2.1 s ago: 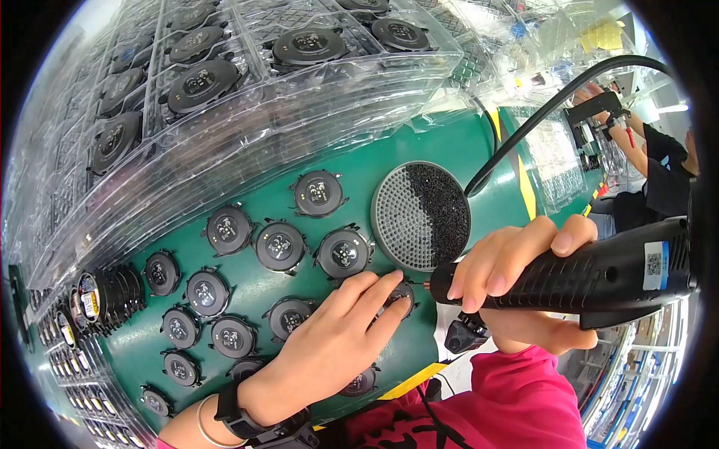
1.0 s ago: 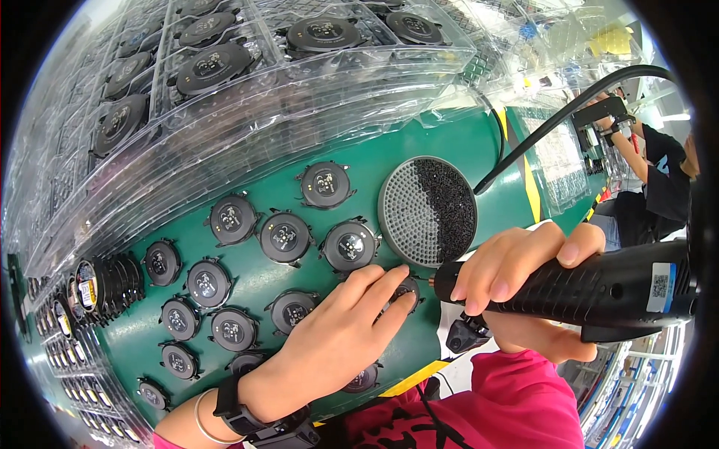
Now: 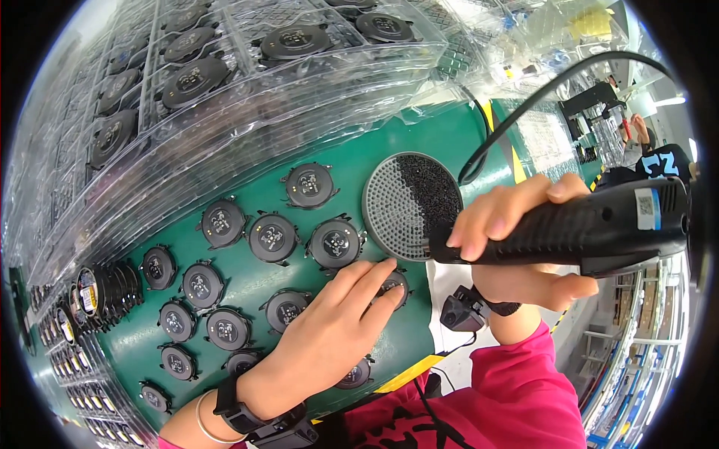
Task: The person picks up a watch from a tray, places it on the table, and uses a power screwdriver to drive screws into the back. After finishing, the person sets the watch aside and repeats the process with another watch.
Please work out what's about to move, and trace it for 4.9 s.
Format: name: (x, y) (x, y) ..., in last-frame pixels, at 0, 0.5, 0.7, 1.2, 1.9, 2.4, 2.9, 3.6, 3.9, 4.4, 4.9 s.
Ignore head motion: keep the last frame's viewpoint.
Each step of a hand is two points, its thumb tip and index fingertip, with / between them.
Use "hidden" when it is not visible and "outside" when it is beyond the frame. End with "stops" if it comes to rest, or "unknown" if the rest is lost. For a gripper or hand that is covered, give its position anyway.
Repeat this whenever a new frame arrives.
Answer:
black power screwdriver: (562, 232) (558, 229) (560, 234) (560, 281) (559, 315) (565, 248) (561, 257) (561, 277) (557, 221) (547, 217) (528, 217)
round black watch case: (389, 290) (385, 287) (385, 288) (384, 288) (384, 289) (387, 293) (387, 293) (389, 293) (386, 302) (351, 249) (364, 249)
left hand: (369, 320)/(392, 288) (368, 320)/(386, 287) (370, 321)/(386, 286) (371, 320)/(386, 286) (371, 322)/(386, 285) (368, 323)/(392, 292) (370, 321)/(392, 291) (371, 320)/(393, 290) (373, 324)/(391, 295) (338, 274)/(343, 204) (345, 275)/(359, 231)
right hand: (590, 327)/(560, 188) (585, 328)/(540, 178) (586, 336)/(546, 186) (578, 388)/(543, 243) (534, 406)/(530, 284) (607, 327)/(545, 198) (593, 344)/(538, 212) (562, 362)/(524, 238) (591, 281)/(516, 178) (523, 315)/(472, 191) (508, 315)/(460, 196)

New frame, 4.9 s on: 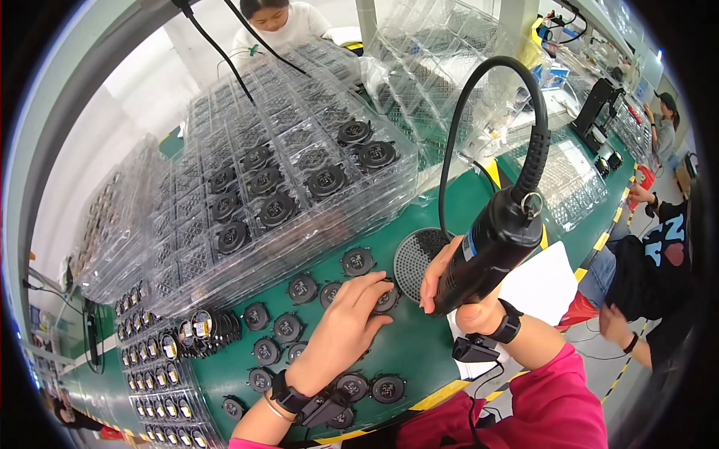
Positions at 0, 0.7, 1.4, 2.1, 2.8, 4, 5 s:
black power screwdriver: (485, 256) (484, 253) (496, 252) (508, 262) (520, 245) (416, 235) (406, 237)
round black watch case: (383, 295) (369, 291) stops
round black watch case: (357, 262) (357, 261) (342, 286) (400, 329) (398, 321) stops
left hand: (386, 320)/(390, 287) (363, 303)/(364, 273) (347, 297)/(339, 270) (399, 353)/(408, 335) (397, 347)/(408, 324) (443, 249)/(397, 222) (432, 230)/(393, 215)
right hand: (468, 326)/(441, 252) (467, 323)/(441, 250) (472, 328)/(450, 252) (514, 329)/(469, 246) (536, 289)/(490, 221) (322, 411)/(310, 397) (344, 402)/(312, 401)

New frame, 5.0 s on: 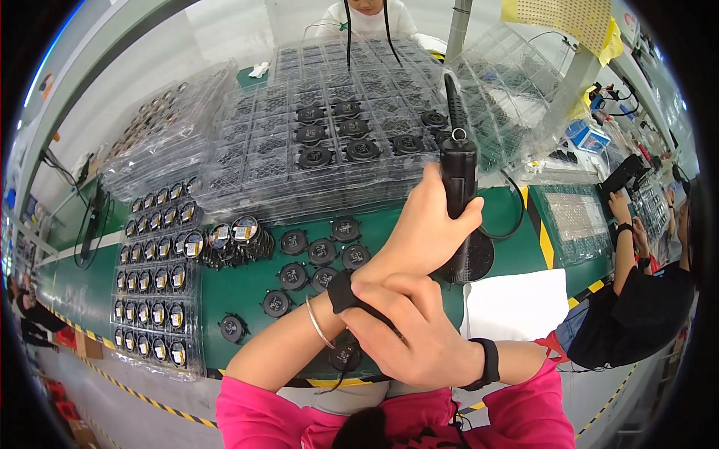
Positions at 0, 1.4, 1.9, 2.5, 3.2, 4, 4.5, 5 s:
black power screwdriver: (458, 202) (472, 260) (495, 233) (537, 194) (525, 231) (518, 243) stops
left hand: (480, 201)/(452, 184) (370, 132)/(387, 128) (368, 115)/(370, 108) (410, 307)/(432, 285) (407, 309)/(430, 287) (409, 310)/(433, 293) (410, 310)/(434, 292) unknown
right hand: (367, 331)/(349, 311) (431, 288)/(440, 261) (450, 271)/(455, 233) (543, 238)/(501, 192) (539, 275)/(507, 220) (538, 286)/(508, 228) (539, 311)/(502, 229) (528, 310)/(496, 231)

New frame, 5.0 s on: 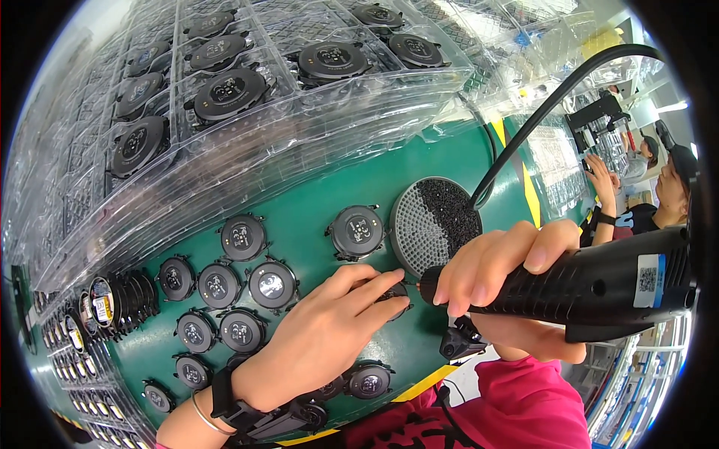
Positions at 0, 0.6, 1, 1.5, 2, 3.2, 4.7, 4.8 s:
black power screwdriver: (564, 283) (564, 303) (559, 246) (579, 240) (571, 233) (579, 275) (555, 278) (555, 279)
right hand: (572, 387)/(535, 251) (542, 400)/(488, 274) (591, 321)/(520, 223) (611, 315)/(554, 204) (586, 330)/(528, 202) (603, 340)/(539, 243) (541, 351)/(489, 247) (542, 356)/(487, 246)

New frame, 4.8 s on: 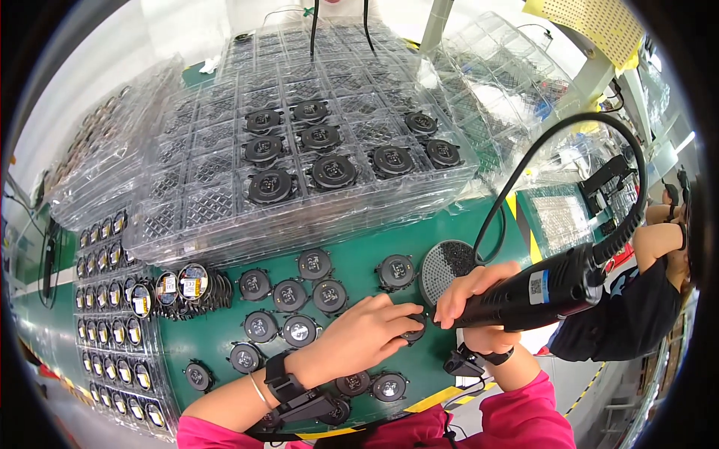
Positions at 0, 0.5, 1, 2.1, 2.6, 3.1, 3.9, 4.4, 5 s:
black power screwdriver: (522, 297) (521, 297) (547, 266) (544, 285) (541, 283) (534, 293) (532, 280) (540, 270) (548, 294)
right hand: (513, 347)/(479, 280) (519, 344)/(479, 283) (564, 303)/(517, 248) (562, 345)/(525, 262) (549, 345)/(514, 265) (551, 344)/(508, 275) (540, 338)/(491, 272) (554, 321)/(503, 257) (575, 340)/(528, 275)

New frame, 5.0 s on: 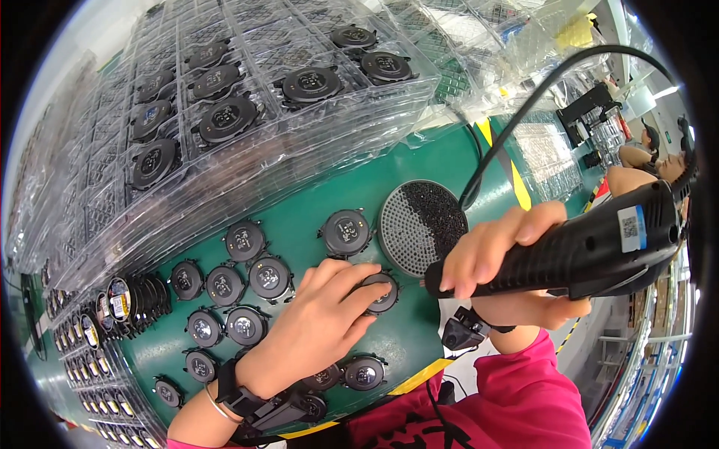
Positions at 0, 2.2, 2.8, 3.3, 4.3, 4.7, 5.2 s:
black power screwdriver: (559, 258) (520, 218) (509, 210) (492, 222) (482, 218) stops
round black watch case: (346, 231) (349, 236) (358, 153) (262, 26) (261, 47) stops
round black watch case: (377, 292) (351, 228) (365, 139) (263, 16) (239, 28) (248, 26) (248, 25)
round black watch case: hidden (348, 242) (354, 165) (271, 75) stops
left hand: (366, 322)/(384, 289) (355, 257)/(375, 200) (381, 175)/(392, 123) (277, 39)/(278, 19) (232, 40)/(228, 27) (223, 28)/(219, 26) (247, 44)/(255, 30)
right hand: (596, 325)/(529, 229) (510, 303)/(447, 213) (501, 294)/(441, 211) (479, 306)/(428, 219) (453, 299)/(421, 219) (459, 298)/(422, 244) (463, 294)/(423, 235)

